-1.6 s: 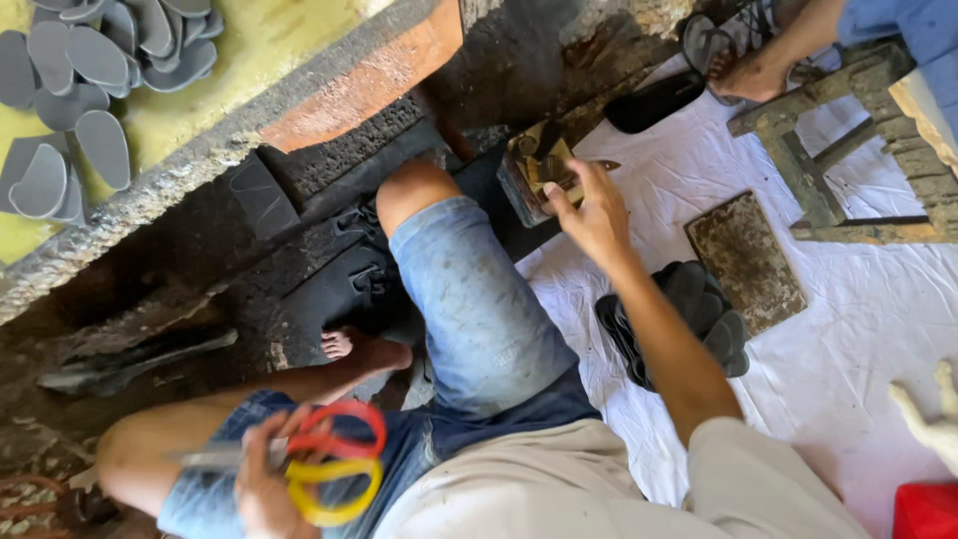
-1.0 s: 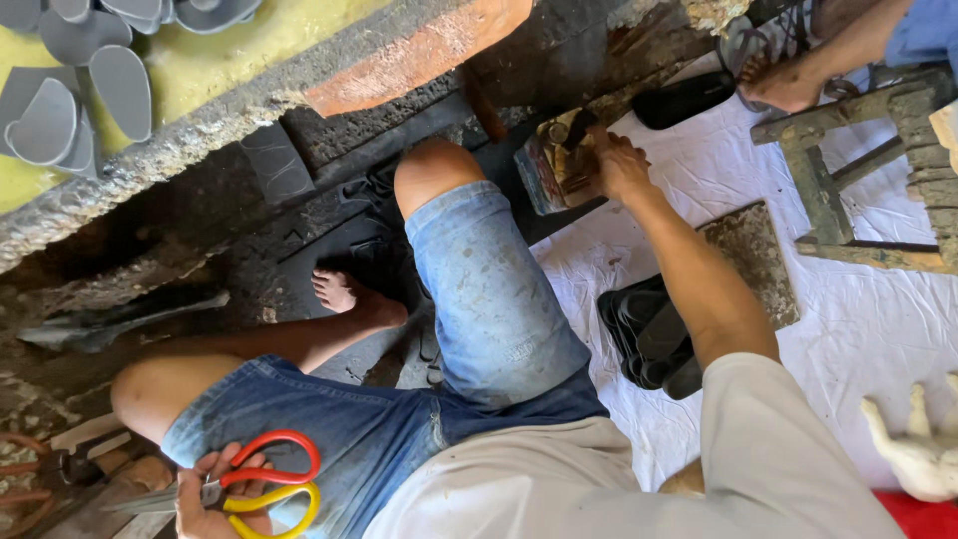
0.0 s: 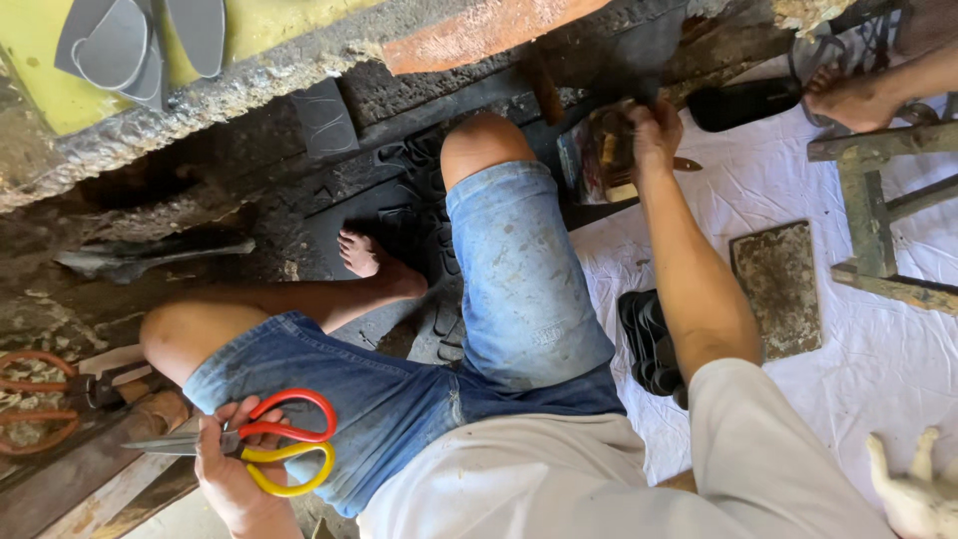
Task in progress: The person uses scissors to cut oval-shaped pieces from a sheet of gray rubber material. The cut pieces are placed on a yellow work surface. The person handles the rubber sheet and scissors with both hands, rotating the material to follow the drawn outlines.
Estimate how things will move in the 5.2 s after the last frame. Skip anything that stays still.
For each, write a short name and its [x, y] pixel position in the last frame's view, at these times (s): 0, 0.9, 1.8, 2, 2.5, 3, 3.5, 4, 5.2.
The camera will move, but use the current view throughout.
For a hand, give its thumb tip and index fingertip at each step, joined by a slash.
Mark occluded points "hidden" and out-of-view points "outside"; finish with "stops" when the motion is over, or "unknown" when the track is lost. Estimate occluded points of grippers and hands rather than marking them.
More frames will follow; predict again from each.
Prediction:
scissors with red and yellow handles: [237, 440] [231, 448] [265, 439] [244, 442] [235, 457] [231, 449] [236, 452] [238, 464] [266, 429]
labelled tin can of glue: [602, 154] [607, 155] [685, 171] [651, 62] hidden hidden hidden hidden hidden
glue brush with wooden handle: hidden hidden hidden hidden [636, 4] [615, 17] [581, 37] [390, 207] outside
left hand: [202, 421]/[232, 410] [198, 427]/[224, 419] [236, 423]/[252, 410] [212, 424]/[229, 420] [197, 438]/[221, 428] [197, 430]/[223, 418] [200, 438]/[227, 420] [207, 451]/[224, 436] [237, 403]/[267, 395]
right hand: [636, 110]/[637, 101] [592, 191]/[643, 136] [751, 219]/[751, 204] [750, 78]/[746, 54] outside outside [579, 43]/[584, 63] [364, 269]/[380, 274] outside

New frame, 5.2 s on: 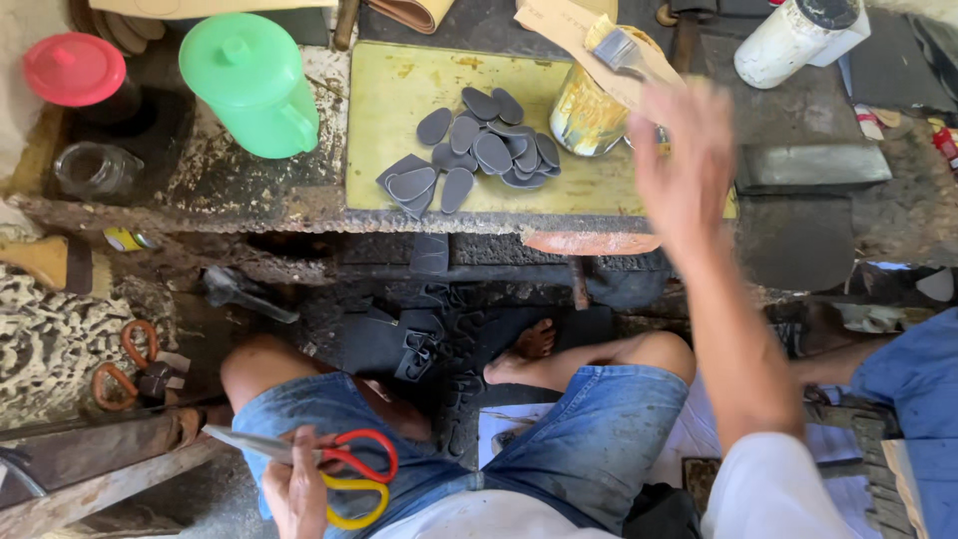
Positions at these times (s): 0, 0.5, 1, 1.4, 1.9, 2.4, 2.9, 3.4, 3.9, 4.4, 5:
scissors with red and yellow handles: [311, 464] [511, 409] [515, 399] [515, 394] [524, 390] [514, 387] [538, 384] [526, 407] [536, 402] [532, 350] [499, 341]
gray rubber piece with one oval outline: [404, 180] [404, 180] [404, 180] [404, 180] [404, 180] [415, 192] [495, 312] [511, 350] [500, 355] [487, 349] [435, 271]
gray rubber oval: [412, 183] [412, 183] [412, 183] [427, 189] [431, 80] [391, 88] stops
left hand: [304, 430]/[322, 435] [530, 370]/[530, 374] [409, 186]/[388, 170] [419, 192]/[407, 181] [430, 192]/[377, 164] [404, 201]/[398, 188] [487, 317]/[486, 303] [508, 359]/[501, 342] [500, 361]/[505, 342] [486, 329]/[491, 305] [430, 279]/[441, 286]
right hand: [642, 118]/[637, 117] [535, 440]/[492, 425] [519, 403]/[491, 387] [515, 392]/[491, 379] [526, 382]/[504, 373] [515, 388]/[493, 375] [531, 416]/[517, 368] [522, 421]/[501, 408] [527, 397]/[511, 413] [503, 380]/[499, 338] [492, 366]/[485, 329]

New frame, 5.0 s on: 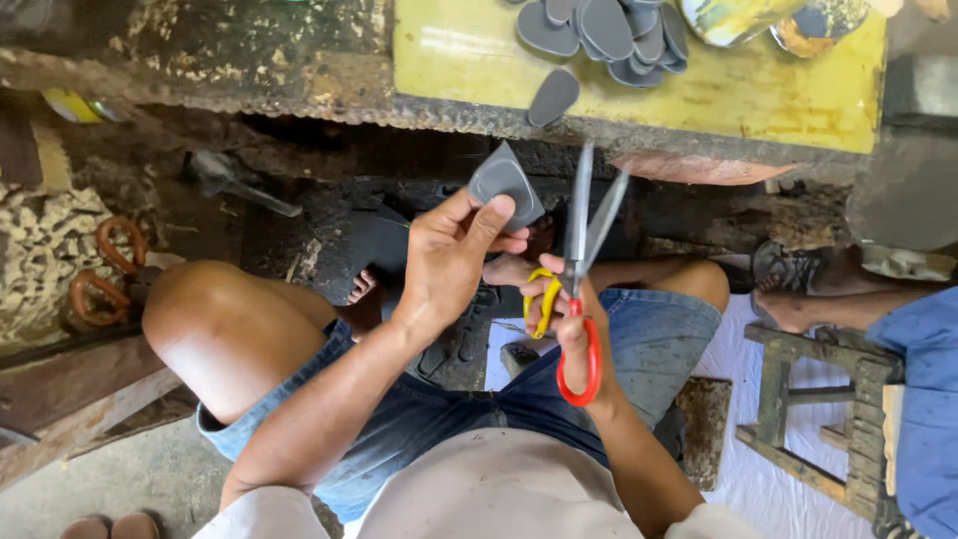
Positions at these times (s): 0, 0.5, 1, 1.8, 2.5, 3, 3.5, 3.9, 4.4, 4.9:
scissors with red and yellow handles: [575, 281] [542, 286] [560, 266] [595, 256] [588, 259] [594, 261] [602, 261] [604, 261] [609, 256] [597, 259]
gray rubber piece with one oval outline: [506, 187] [508, 194] [537, 174] [581, 170] [566, 175] [583, 193] [592, 205] [591, 212] [595, 221] [586, 219]
left hand: [503, 200]/[514, 210] [519, 206]/[519, 228] [535, 184]/[537, 210] [573, 184]/[573, 206] [553, 190]/[556, 209] [567, 200]/[570, 218] [591, 208]/[593, 235] [584, 206]/[589, 227] [595, 215]/[596, 236] [585, 215]/[590, 243]
right hand: [573, 317]/[549, 261] [526, 340]/[514, 254] [549, 324]/[525, 258] [581, 309]/[553, 243] [579, 312]/[549, 263] [588, 312]/[553, 264] [592, 309]/[559, 270] [600, 309]/[559, 278] [593, 311]/[561, 251] [585, 305]/[555, 269]

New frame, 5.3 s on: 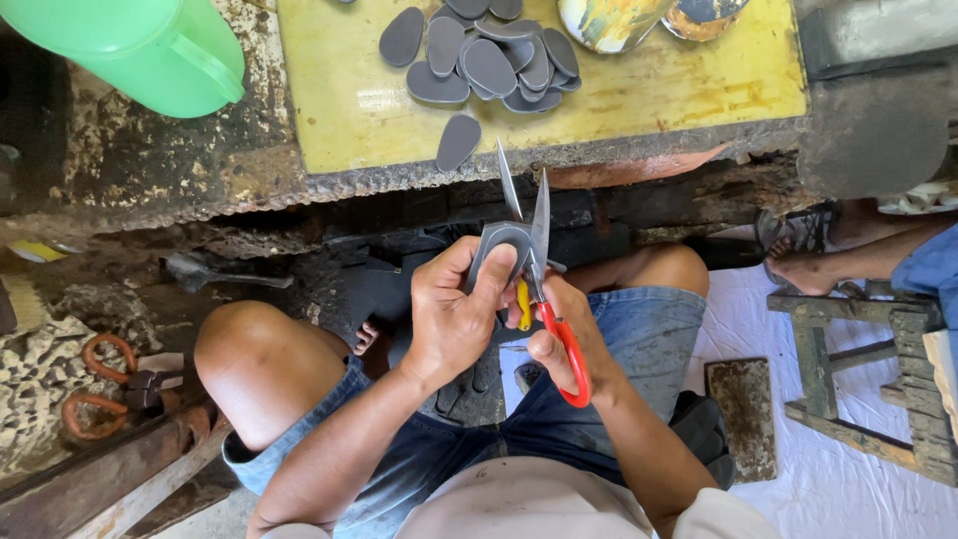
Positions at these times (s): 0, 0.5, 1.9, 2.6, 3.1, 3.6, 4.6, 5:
scissors with red and yellow handles: [539, 287] [538, 291] [541, 295] [542, 298] [539, 301] [539, 302] [534, 307] [533, 308]
gray rubber piece with one oval outline: [498, 258] [491, 252] [495, 251] [499, 248] [495, 237] stops
left hand: [511, 249]/[518, 279] [504, 242]/[508, 265] [521, 257]/[521, 286] [524, 262]/[523, 287] [505, 249]/[514, 269] [504, 254]/[510, 272] [501, 248]/[507, 256] [503, 245]/[511, 255]
right hand: [532, 346]/[507, 292] [535, 351]/[507, 297] [541, 360]/[508, 300] [539, 358]/[507, 302] [541, 359]/[504, 308] [544, 357]/[501, 302] [535, 360]/[502, 312] [531, 363]/[500, 310]

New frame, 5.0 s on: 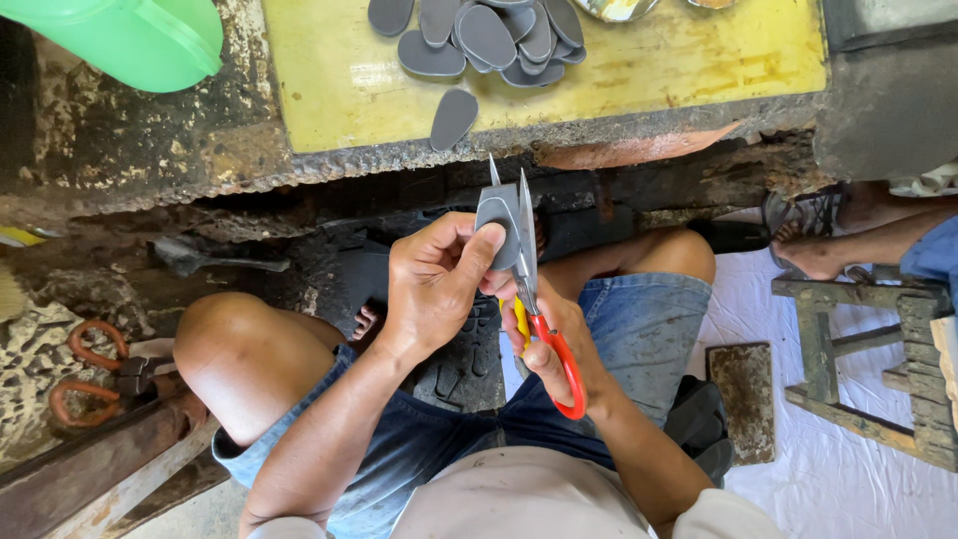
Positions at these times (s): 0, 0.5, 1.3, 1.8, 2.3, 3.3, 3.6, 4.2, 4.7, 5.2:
scissors with red and yellow handles: [531, 296] [529, 298] [534, 290] [535, 286] [538, 277] [536, 274] [536, 278] [532, 283] stops
gray rubber piece with one oval outline: [498, 226] [500, 230] [510, 244] [511, 248] [514, 248] [507, 243] [503, 249] [496, 258] [485, 260] [485, 254]
left hand: [500, 231]/[508, 242] [495, 230]/[505, 238] [507, 241]/[515, 249] [510, 244]/[515, 250] [525, 257]/[522, 280] [515, 249]/[520, 257] [517, 252]/[521, 271] [523, 268]/[522, 265] [512, 261]/[519, 267] [516, 257]/[518, 277]
right hand: [528, 355]/[497, 298] [528, 357]/[501, 307] [530, 347]/[499, 299] [530, 342]/[509, 316] [538, 330]/[512, 290] [530, 331]/[514, 264] [529, 324]/[522, 266] [533, 343]/[504, 281] [531, 354]/[500, 296] [529, 354]/[503, 288]

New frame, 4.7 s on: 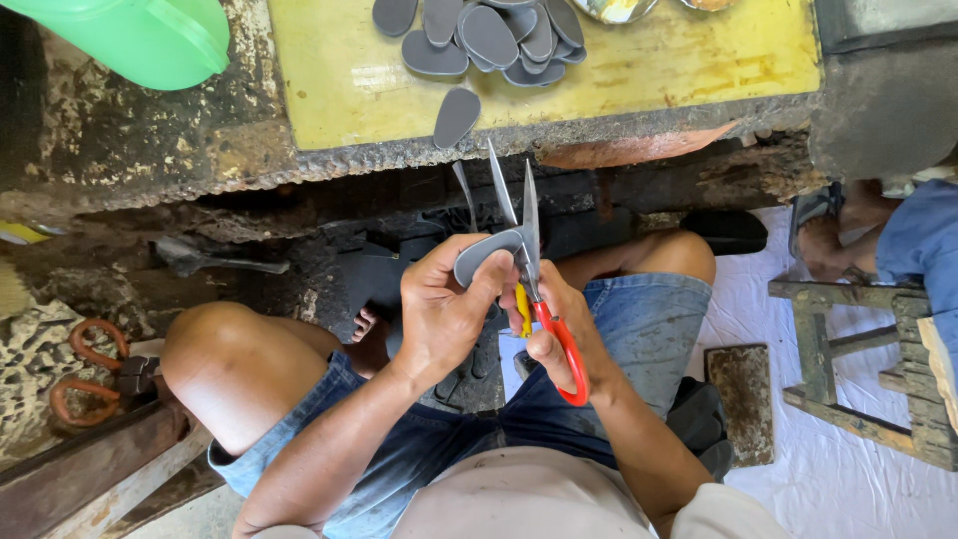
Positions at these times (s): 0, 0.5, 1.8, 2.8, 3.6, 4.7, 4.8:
scissors with red and yellow handles: [533, 281] [534, 280] [548, 301] [558, 299] [553, 278] [481, 198] [478, 195]
gray rubber piece with one oval outline: [488, 256] [488, 250] [456, 225] [418, 54] hidden hidden hidden
gray rubber strip with several oval outlines: hidden hidden hidden hidden [452, 49] [512, 43] [510, 44]
left hand: [515, 256]/[523, 262] [520, 252]/[521, 272] [471, 225]/[478, 240] [442, 197]/[395, 180] [398, 148]/[403, 147] [409, 105]/[419, 104] [405, 102]/[418, 101]
right hand: [535, 347]/[503, 293] [533, 347]/[505, 285] [552, 358]/[519, 307] [563, 304]/[532, 305] [557, 315]/[523, 271] [480, 236]/[458, 214] [478, 229]/[460, 217]

